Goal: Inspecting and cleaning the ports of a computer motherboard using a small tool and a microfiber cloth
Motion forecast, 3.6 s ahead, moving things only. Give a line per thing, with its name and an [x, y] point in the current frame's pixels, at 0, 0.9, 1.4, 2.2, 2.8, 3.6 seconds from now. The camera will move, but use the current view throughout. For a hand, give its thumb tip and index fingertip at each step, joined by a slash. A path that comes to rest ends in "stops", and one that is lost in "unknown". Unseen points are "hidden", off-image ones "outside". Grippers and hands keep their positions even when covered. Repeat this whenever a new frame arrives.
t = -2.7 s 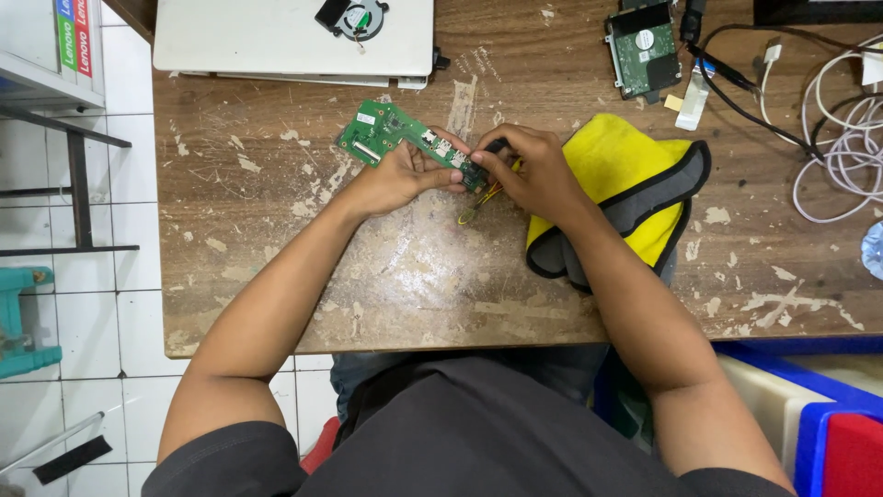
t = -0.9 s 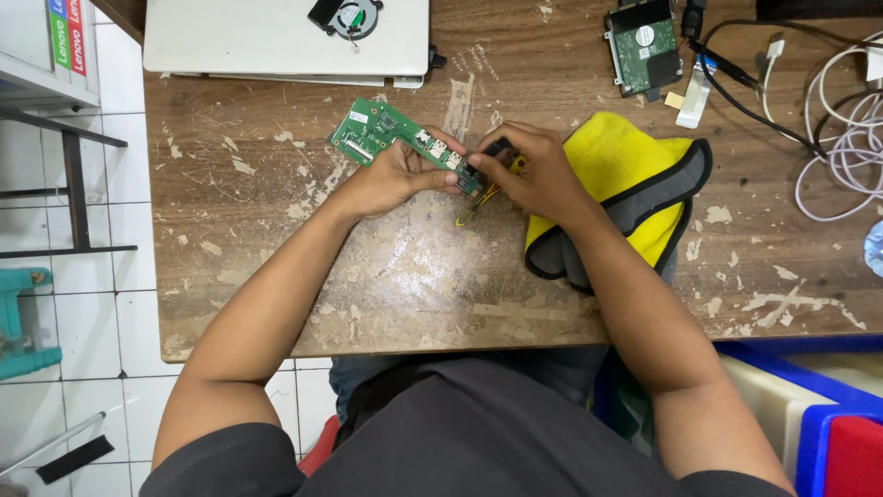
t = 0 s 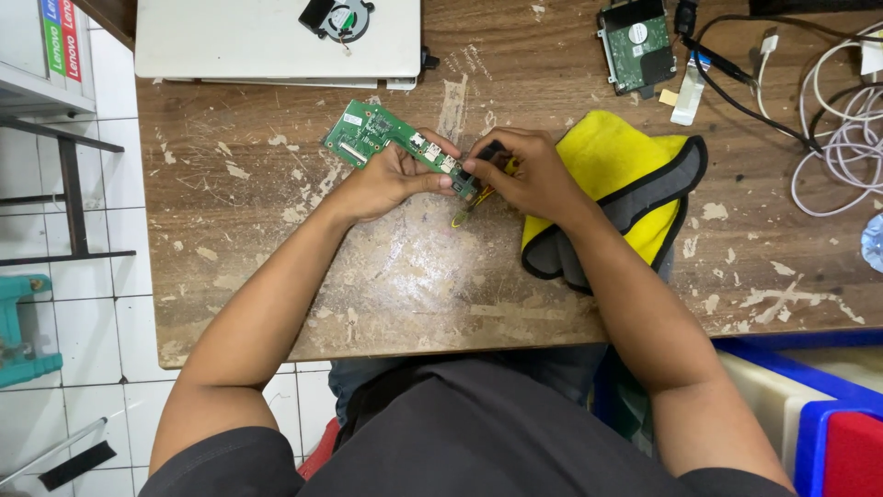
left hand: [439, 187]/[448, 155] [427, 200]/[431, 175] [433, 196]/[434, 167] stops

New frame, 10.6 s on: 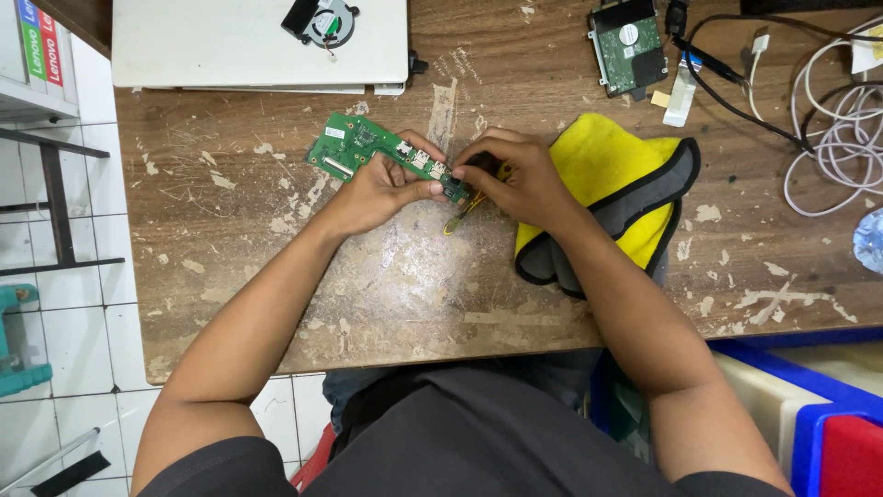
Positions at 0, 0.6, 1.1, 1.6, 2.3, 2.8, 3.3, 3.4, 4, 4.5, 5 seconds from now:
small black cleaning tool: [480, 164] [479, 164] [478, 168] [480, 164] [484, 153] [482, 164] [479, 167] [479, 167] [463, 133] stops
yellow utility knife: [476, 202] [476, 202] [476, 202] [476, 202] [476, 202] [476, 202] [476, 202] [476, 202] [476, 200] [458, 183] [458, 183]
left hand: [421, 202]/[423, 173] [417, 204]/[419, 175] [418, 204]/[420, 175] [425, 199]/[426, 171] [432, 197]/[433, 165] [424, 199]/[425, 170] [422, 198]/[422, 169] [425, 194]/[425, 166] [428, 177]/[424, 148] [427, 167]/[425, 146] [425, 166]/[422, 143]
right hand: [454, 170]/[455, 167] [452, 168]/[455, 167] [451, 175]/[452, 173] [452, 170]/[454, 167] [459, 158]/[463, 159] [456, 172]/[458, 168] [449, 176]/[450, 173] [450, 174]/[450, 171] [436, 143]/[442, 144] [427, 145]/[438, 145] [430, 132]/[439, 139]

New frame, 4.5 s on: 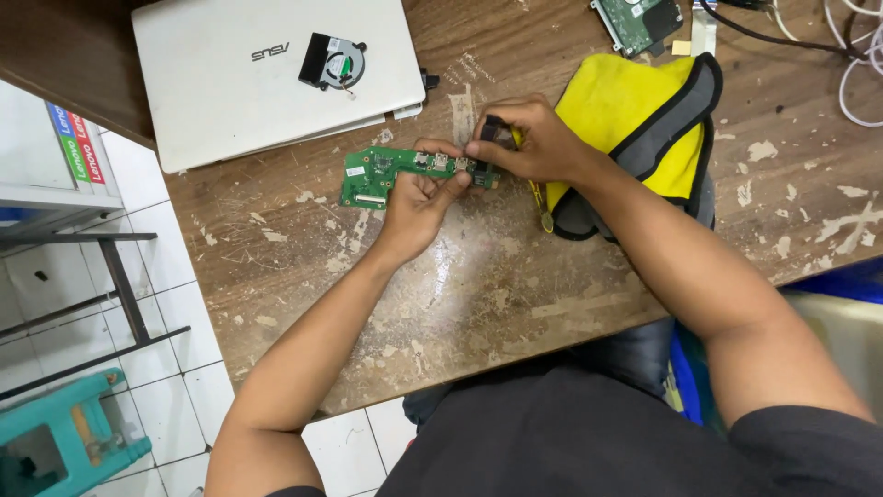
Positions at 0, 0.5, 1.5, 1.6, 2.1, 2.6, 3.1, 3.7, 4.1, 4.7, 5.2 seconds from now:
small black cleaning tool: [491, 133] [493, 129] [503, 135] [499, 139] [502, 134] [495, 149] [499, 154] [497, 144] [494, 155] [491, 165] [498, 140]

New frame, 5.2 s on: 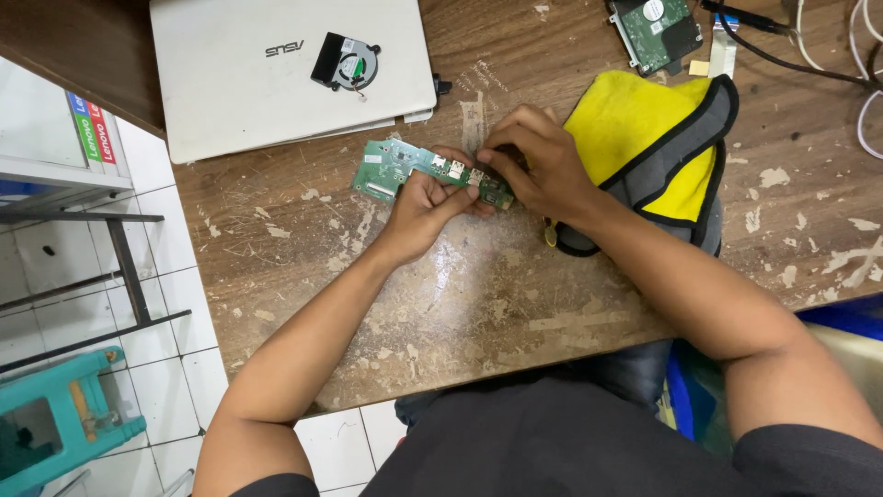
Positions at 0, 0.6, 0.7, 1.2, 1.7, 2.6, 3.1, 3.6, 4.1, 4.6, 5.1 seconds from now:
green circuit board with ports: [425, 168] [426, 175] [426, 175] [437, 183] [438, 181] [450, 181] [446, 178] [445, 175] [436, 168] [431, 166] [430, 166]
small black cleaning tool: [506, 156] [502, 186] [495, 190] [496, 177] [503, 155] [509, 176] [507, 181] [508, 177] [519, 152] [511, 165] [511, 162]
left hand: [473, 191]/[471, 164] [473, 214]/[476, 182] [475, 208]/[482, 185] [489, 219]/[495, 202] [482, 203]/[497, 219] [482, 212]/[490, 214] [476, 209]/[486, 209] [478, 205]/[488, 203] [468, 196]/[477, 193] [463, 190]/[471, 183] [464, 190]/[466, 187]
right hand: [478, 157]/[484, 155] [468, 188]/[473, 185] [464, 190]/[468, 185] [473, 176]/[478, 170] [487, 154]/[487, 153] [482, 181]/[481, 185] [479, 187]/[480, 190] [479, 185]/[482, 191] [500, 149]/[502, 172] [482, 162]/[482, 171] [480, 164]/[484, 175]

